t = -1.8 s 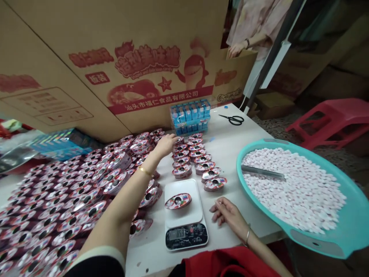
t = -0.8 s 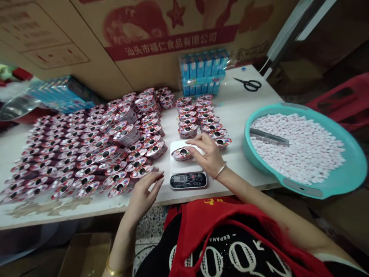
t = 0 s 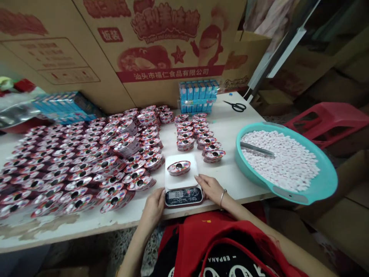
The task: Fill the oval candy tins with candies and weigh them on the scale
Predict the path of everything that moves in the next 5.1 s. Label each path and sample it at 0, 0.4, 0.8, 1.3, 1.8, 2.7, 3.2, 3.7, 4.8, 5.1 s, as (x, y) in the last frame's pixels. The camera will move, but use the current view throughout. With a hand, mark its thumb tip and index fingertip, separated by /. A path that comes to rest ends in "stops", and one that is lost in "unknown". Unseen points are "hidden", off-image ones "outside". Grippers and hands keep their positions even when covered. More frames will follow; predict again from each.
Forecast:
oval candy tin: (179, 168) (179, 168) (181, 168) (182, 168) (184, 166) (125, 127) hidden hidden hidden hidden
handful of white candies: hidden hidden hidden hidden hidden (254, 164) (267, 158) (284, 151) (189, 161) (181, 164)
left hand: (165, 189)/(169, 188) (160, 190)/(161, 186) (180, 174)/(181, 161) (167, 165)/(168, 157) (188, 168)/(187, 157) (147, 136)/(142, 132) unknown
right hand: (195, 175)/(199, 185) (203, 174)/(203, 182) (204, 177)/(206, 184) (220, 170)/(218, 170) (253, 167)/(255, 166) (250, 163)/(252, 167) (257, 162)/(254, 157) (286, 148)/(289, 147) (182, 163)/(183, 164) (180, 165)/(177, 165)

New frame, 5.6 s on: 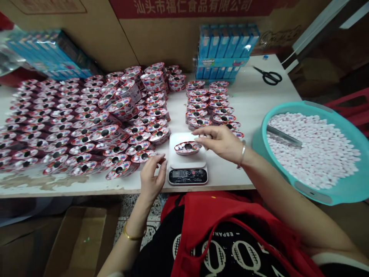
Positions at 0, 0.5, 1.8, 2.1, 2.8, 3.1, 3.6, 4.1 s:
oval candy tin: (144, 156) (144, 156) (150, 157) (152, 153) (187, 147) stops
handful of white candies: (203, 136) (230, 163) (228, 174) (222, 171) (227, 169) (221, 157) (189, 144) hidden
left hand: (166, 162)/(167, 155) (180, 160)/(178, 144) (164, 156)/(159, 150) (154, 159)/(153, 159) (165, 159)/(163, 155) (161, 168)/(160, 166) stops
right hand: (195, 139)/(191, 137) (225, 160)/(220, 157) (226, 171)/(218, 170) (218, 168)/(212, 167) (220, 169)/(215, 166) (211, 159)/(209, 156) (189, 145)/(183, 145) (191, 136)/(185, 134)

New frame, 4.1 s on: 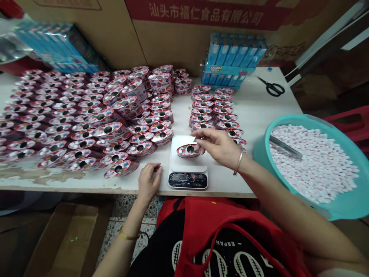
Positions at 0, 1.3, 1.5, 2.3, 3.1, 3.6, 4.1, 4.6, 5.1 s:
oval candy tin: (190, 150) (190, 150) (190, 150) (190, 150) (190, 150) (190, 150) (238, 168) (236, 163) (236, 163)
oval candy tin: (163, 137) (163, 137) (163, 137) (163, 137) (163, 137) (163, 137) (163, 137) (162, 133) (189, 149)
left hand: (161, 168)/(160, 166) (194, 167)/(195, 148) (185, 164)/(185, 148) (162, 173)/(161, 166) (162, 173)/(162, 167) (182, 166)/(172, 143) (242, 177)/(244, 166) (166, 139)/(163, 136) (185, 154)/(188, 154)
right hand: (196, 140)/(190, 137) (277, 171)/(281, 168) (276, 169)/(275, 169) (193, 147)/(190, 149) (201, 144)/(201, 146) (241, 134)/(237, 142) (284, 170)/(274, 174) (281, 172)/(284, 164) (304, 163)/(302, 161)

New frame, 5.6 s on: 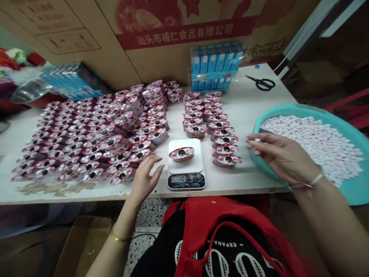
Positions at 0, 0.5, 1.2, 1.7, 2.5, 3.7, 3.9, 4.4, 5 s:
oval candy tin: (182, 154) (182, 154) (182, 154) (182, 154) (182, 154) (183, 151) (183, 150) (173, 105) (187, 99)
oval candy tin: (152, 92) (152, 92) (152, 92) (152, 92) (152, 92) (152, 92) (152, 92) (152, 92) (141, 90)
left hand: (163, 165)/(163, 160) (162, 175)/(164, 173) (162, 172)/(164, 171) (158, 170)/(161, 168) (175, 156)/(176, 154) (188, 162)/(186, 146) (183, 151)/(184, 142) (175, 103)/(174, 100) (152, 93)/(151, 92)
right hand: (252, 143)/(250, 138) (176, 151)/(175, 149) (181, 152)/(173, 153) (251, 122)/(249, 117) (281, 152)/(287, 151) (199, 154)/(191, 159) (215, 160)/(211, 161) (243, 159)/(232, 162) (247, 148)/(235, 152)

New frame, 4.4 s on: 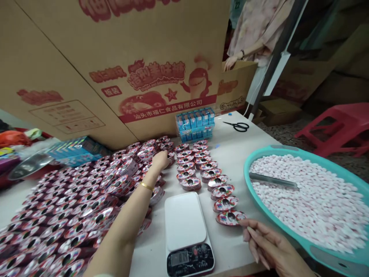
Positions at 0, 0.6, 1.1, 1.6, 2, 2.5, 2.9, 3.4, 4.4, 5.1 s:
oval candy tin: (169, 158) (180, 151) stops
oval candy tin: (146, 152) (139, 153) (185, 207) (183, 213) stops
handful of white candies: hidden hidden hidden (312, 204) (224, 198) (199, 204) (182, 208) (190, 209) (207, 210) (235, 231)
left hand: (170, 158)/(169, 154) (149, 153)/(148, 152) (186, 212)/(183, 213) (162, 236)/(160, 227) (159, 261)/(156, 248) (159, 262)/(157, 251) (160, 261)/(157, 251) (160, 260)/(157, 251) (160, 260)/(157, 250) (174, 229)/(168, 212)
right hand: (246, 225)/(238, 225) (246, 212)/(238, 211) (280, 211)/(281, 201) (300, 193)/(299, 192) (214, 201)/(213, 197) (183, 211)/(179, 211) (177, 206)/(178, 208) (180, 212)/(178, 215) (203, 202)/(201, 201) (229, 221)/(223, 216)

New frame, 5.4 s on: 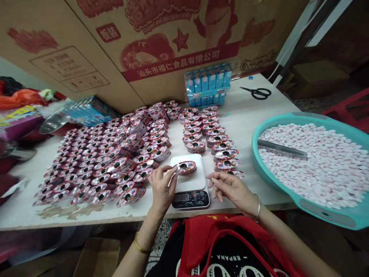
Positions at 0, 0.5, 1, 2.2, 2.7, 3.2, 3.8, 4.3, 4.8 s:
oval candy tin: (184, 168) (185, 167) (176, 125) stops
oval candy tin: (155, 109) (155, 109) (155, 109) (146, 108) (177, 157) (182, 172) stops
handful of white candies: (222, 183) (212, 187) (202, 191) hidden (218, 191) hidden hidden hidden hidden
left hand: (175, 174)/(177, 167) (181, 171)/(183, 167) (192, 185)/(198, 177) (160, 107)/(153, 99) (175, 158)/(176, 151) (171, 174)/(169, 163) (160, 189)/(162, 184) (163, 188)/(165, 183) (165, 186)/(167, 182)
right hand: (211, 178)/(207, 178) (201, 182)/(198, 184) (200, 175)/(194, 185) (207, 177)/(202, 185) (206, 190)/(209, 193) (186, 173)/(189, 177) (227, 147)/(229, 143) (286, 169)/(288, 170) (191, 160)/(193, 161)

